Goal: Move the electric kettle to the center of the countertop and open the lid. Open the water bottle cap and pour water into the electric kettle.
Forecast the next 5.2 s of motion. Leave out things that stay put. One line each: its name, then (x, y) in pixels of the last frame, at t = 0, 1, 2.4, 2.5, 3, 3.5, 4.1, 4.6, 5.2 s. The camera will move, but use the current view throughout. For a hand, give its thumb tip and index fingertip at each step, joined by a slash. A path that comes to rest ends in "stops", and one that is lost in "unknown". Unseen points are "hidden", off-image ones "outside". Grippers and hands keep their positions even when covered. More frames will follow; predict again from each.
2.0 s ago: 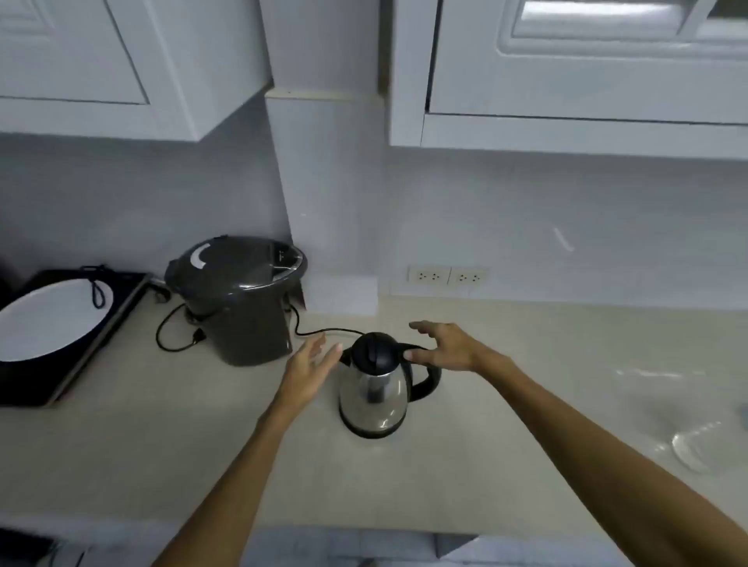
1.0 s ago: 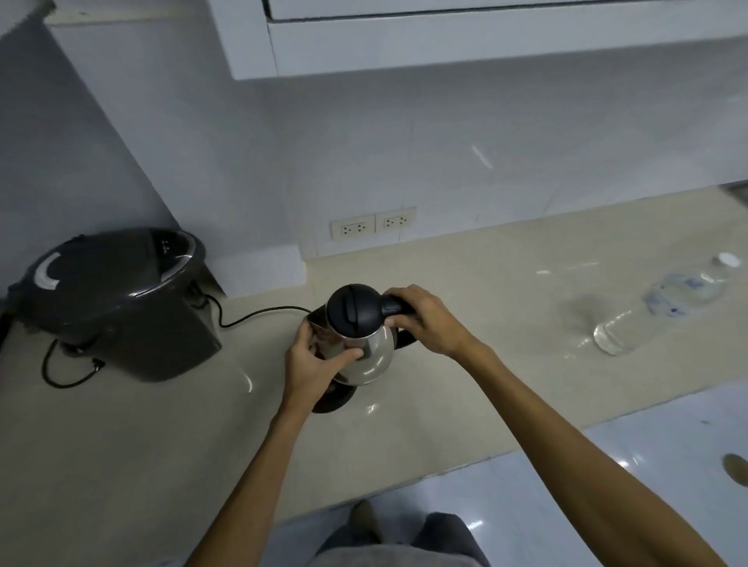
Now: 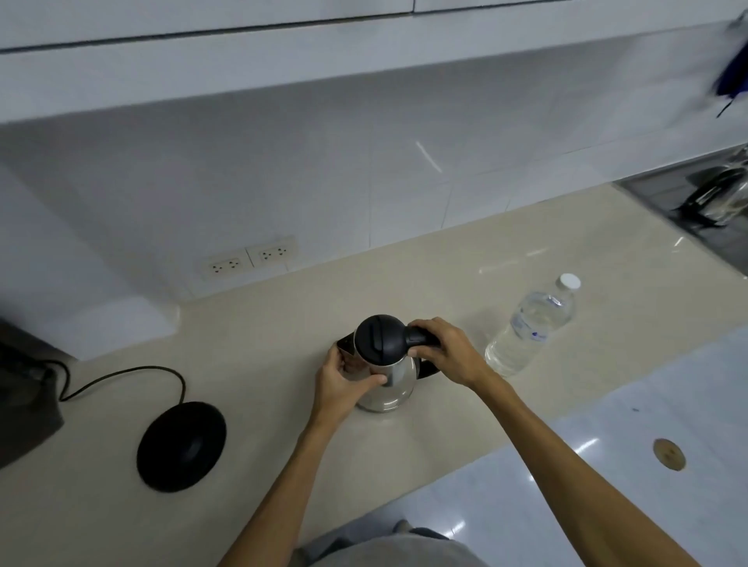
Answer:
clear plastic water bottle: (531, 326) (531, 326) (531, 326) (531, 326) (531, 326) (527, 330) (502, 369) (452, 384) (400, 390)
white bottle cap: (569, 282) (569, 282) (569, 282) (569, 282) (569, 282) (568, 277) (544, 331) (472, 354) (403, 346)
left hand: (385, 382)/(360, 347) (391, 374)/(361, 334) (387, 376)/(357, 339) (388, 375)/(358, 340) (384, 376)/(357, 344) (387, 406)/(359, 387) (489, 407)/(469, 361) (475, 444)/(441, 354) (427, 422)/(394, 361)
right hand: (408, 351)/(409, 332) (369, 324)/(387, 306) (400, 303)/(394, 293) (426, 298)/(409, 294) (461, 323)/(455, 314) (554, 274)/(575, 269) (525, 325)/(552, 333) (447, 346)/(489, 357) (384, 357)/(402, 339)

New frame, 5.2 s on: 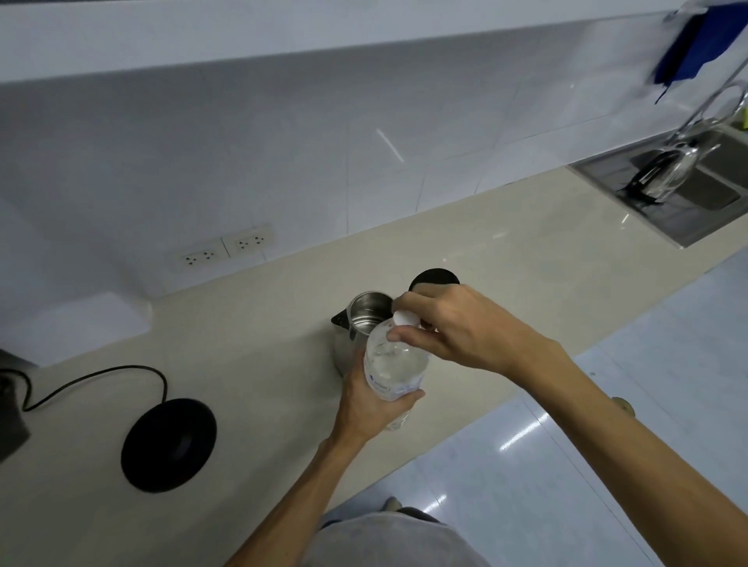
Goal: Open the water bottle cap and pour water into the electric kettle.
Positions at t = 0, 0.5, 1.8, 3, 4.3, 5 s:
clear plastic water bottle: (395, 366) (370, 379) (410, 345) (430, 416) (428, 417) (427, 423)
white bottle cap: (406, 318) (424, 333) hidden hidden hidden hidden
left hand: (425, 392)/(389, 338) (392, 412)/(362, 363) (414, 399)/(384, 330) (439, 431)/(437, 419) (429, 419)/(430, 424) (430, 425)/(432, 432)
right hand: (389, 328)/(402, 312) (424, 343)/(411, 329) (388, 360)/(420, 304) (389, 372)/(412, 340) (383, 360)/(398, 342) (382, 361)/(397, 342)

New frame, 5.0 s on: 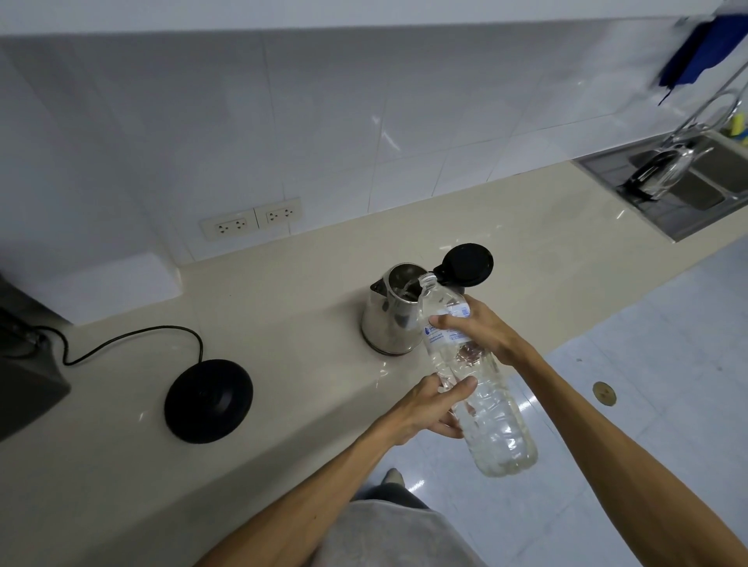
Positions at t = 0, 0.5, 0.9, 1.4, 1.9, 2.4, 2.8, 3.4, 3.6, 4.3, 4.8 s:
clear plastic water bottle: (473, 374) (477, 373) (477, 373) (474, 374) (467, 372) (464, 370) (468, 372) (458, 364) (453, 353) (530, 289) (522, 291)
left hand: (475, 377)/(473, 384) (479, 375)/(476, 383) (479, 373)/(476, 380) (474, 375)/(471, 383) (466, 373)/(464, 381) (464, 371)/(462, 378) (467, 373)/(465, 380) (462, 369)/(457, 372) (464, 363)/(456, 358) (521, 326)/(496, 308) (515, 318)/(494, 295)
right hand: (429, 321)/(437, 307) (432, 319)/(438, 311) (432, 318)/(438, 311) (430, 320)/(432, 312) (423, 319)/(425, 313) (422, 318)/(421, 315) (425, 319)/(425, 316) (422, 315)/(426, 303) (424, 311)/(434, 289) (535, 302)/(539, 255) (527, 298)/(540, 257)

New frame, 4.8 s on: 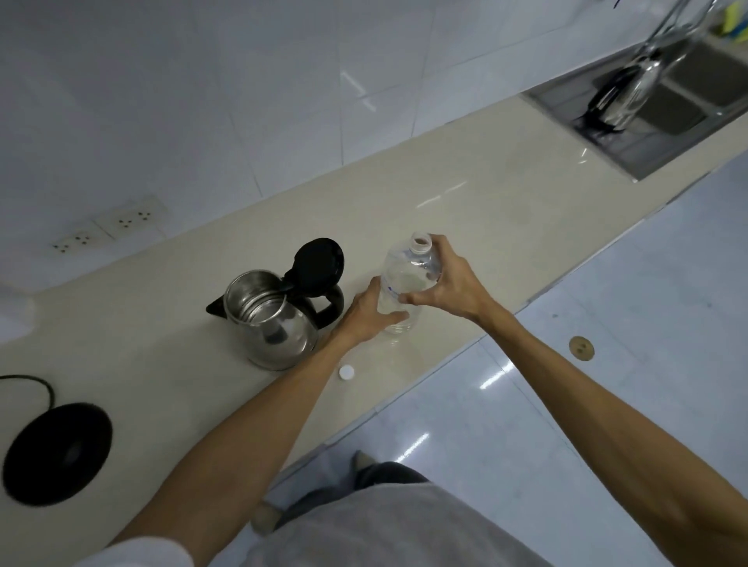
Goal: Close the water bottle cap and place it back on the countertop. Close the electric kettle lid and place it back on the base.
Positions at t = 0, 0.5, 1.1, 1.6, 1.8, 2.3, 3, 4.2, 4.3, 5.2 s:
white bottle cap: (346, 373) (346, 373) (423, 341) (424, 229) (420, 234) (422, 234) hidden (423, 235) stops
left hand: (408, 314)/(389, 286) (411, 318)/(390, 280) (411, 307)/(387, 266) (421, 296)/(396, 256) (420, 296)/(396, 258) (417, 299)/(396, 261) (421, 297)/(394, 265) (306, 360)/(284, 355) (277, 352)/(249, 353) (276, 335)/(222, 298)
right hand: (399, 299)/(419, 241) (360, 385)/(359, 361) (417, 348)/(421, 334) (429, 241)/(416, 220) (437, 232)/(410, 229) (445, 230)/(410, 232) (397, 227)/(439, 243) (313, 269)/(338, 237) (308, 264)/(333, 232) (212, 313)/(226, 283)

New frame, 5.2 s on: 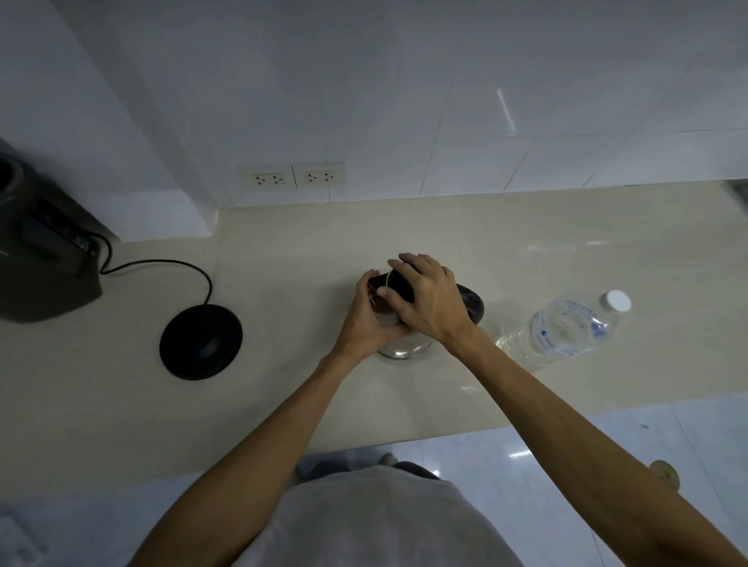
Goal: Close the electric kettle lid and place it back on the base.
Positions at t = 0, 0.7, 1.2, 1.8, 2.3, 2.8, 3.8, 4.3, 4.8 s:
steel electric kettle with black lid: (404, 313) (405, 313) (409, 312) (411, 311) (396, 310) (276, 303) (152, 322) (164, 328) (168, 327)
left hand: (418, 330)/(380, 276) (418, 331)/(383, 282) (417, 333)/(378, 276) (426, 331)/(387, 285) (409, 330)/(372, 285) (283, 324)/(243, 278) (151, 338)/(115, 295) (164, 348)/(129, 305) (169, 347)/(131, 307)
right hand: (382, 288)/(396, 266) (387, 287)/(406, 264) (429, 270)/(449, 258) (462, 284)/(459, 303) (447, 277)/(446, 296) (319, 263)/(329, 282) (171, 275)/(200, 290) (214, 286)/(211, 301) (213, 291)/(216, 294)

